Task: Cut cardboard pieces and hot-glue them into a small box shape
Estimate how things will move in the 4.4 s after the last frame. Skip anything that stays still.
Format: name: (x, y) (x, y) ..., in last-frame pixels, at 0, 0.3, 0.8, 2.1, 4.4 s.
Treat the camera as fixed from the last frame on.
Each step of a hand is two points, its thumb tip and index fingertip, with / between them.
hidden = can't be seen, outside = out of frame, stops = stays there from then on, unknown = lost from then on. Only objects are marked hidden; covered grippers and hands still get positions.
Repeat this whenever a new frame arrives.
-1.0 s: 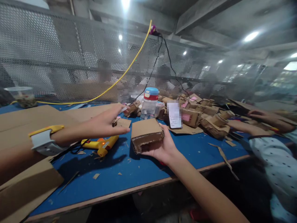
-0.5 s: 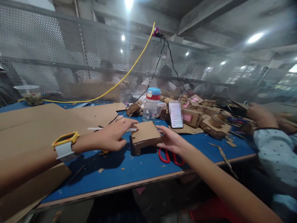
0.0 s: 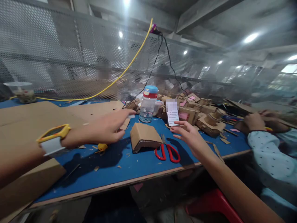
yellow hot glue gun: (102, 147) (102, 147) (101, 135) (102, 112) (140, 59)
translucent white glue stick: (130, 116) (91, 99) (51, 116) (51, 115) (86, 106)
left hand: (121, 125)/(133, 113) (88, 101)/(96, 97) (80, 109)/(81, 110) (74, 103)/(72, 105) (104, 117)/(96, 106)
right hand: (173, 126)/(174, 123) (151, 143)/(147, 134) (91, 142)/(90, 141) (81, 119)/(75, 110) (117, 68)/(118, 69)

